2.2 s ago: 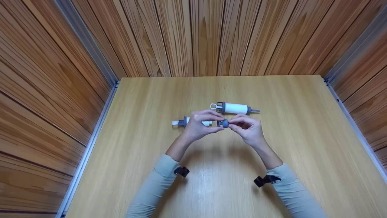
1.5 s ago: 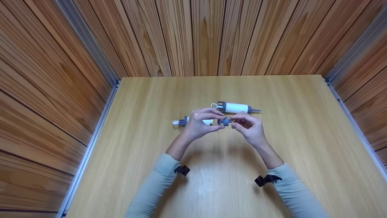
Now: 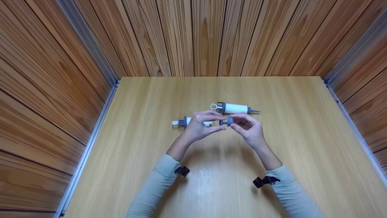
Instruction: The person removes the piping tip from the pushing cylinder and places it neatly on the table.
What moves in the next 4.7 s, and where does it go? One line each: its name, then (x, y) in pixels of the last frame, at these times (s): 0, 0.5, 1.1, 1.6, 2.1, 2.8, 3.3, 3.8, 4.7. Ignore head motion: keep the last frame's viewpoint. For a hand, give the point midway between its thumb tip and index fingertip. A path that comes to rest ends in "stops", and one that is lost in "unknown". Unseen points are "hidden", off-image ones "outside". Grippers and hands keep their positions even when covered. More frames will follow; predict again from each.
gray piping tip: (224, 123) (225, 123) (225, 122) (225, 121) (232, 117) (243, 116) (244, 113) (243, 112) (243, 116)
gray screw ring: (230, 121) (231, 120) (235, 120) (242, 119) (252, 115) (268, 108) (267, 107) (266, 109) (265, 117)
left hand: (228, 123) (228, 124) (226, 123) (226, 123) (233, 119) (243, 118) (245, 115) (243, 113) (244, 117)
right hand: (234, 122) (235, 121) (239, 121) (246, 120) (257, 117) (272, 109) (272, 108) (272, 110) (270, 117)

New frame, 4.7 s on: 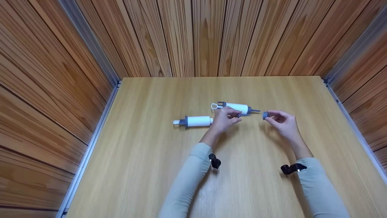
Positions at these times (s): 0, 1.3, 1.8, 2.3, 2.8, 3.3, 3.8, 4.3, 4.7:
gray piping tip: (243, 115) (240, 122) stops
left hand: (244, 116) (242, 122) (241, 122) (241, 123) (243, 122) (245, 114) (242, 109) stops

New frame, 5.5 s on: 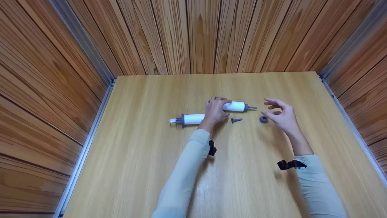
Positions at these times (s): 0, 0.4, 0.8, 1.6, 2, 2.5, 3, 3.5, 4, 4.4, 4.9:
white piping syringe with gray nozzle: (232, 106) (232, 108) (231, 107) (230, 106) (229, 105) (228, 106) (224, 109) (221, 110) (221, 112) (220, 116) (219, 117)
left hand: (234, 108) (231, 107) (230, 107) (229, 106) (228, 105) (227, 104) (223, 108) (220, 111) (220, 113) (219, 117) (218, 118)
right hand: (266, 106) (260, 107) (259, 107) (263, 109) (264, 107) (259, 107) (254, 110) (246, 113) (242, 115) (239, 117) (238, 120)

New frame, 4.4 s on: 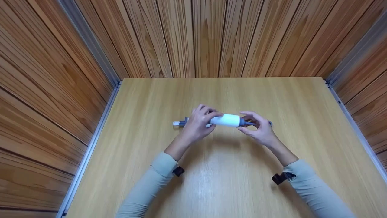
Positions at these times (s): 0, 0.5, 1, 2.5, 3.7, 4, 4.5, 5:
white piping syringe with gray nozzle: (224, 120) (223, 121) (222, 120) (216, 121) (217, 124) stops
left hand: (222, 121) (221, 122) (220, 121) (219, 125) (222, 127) stops

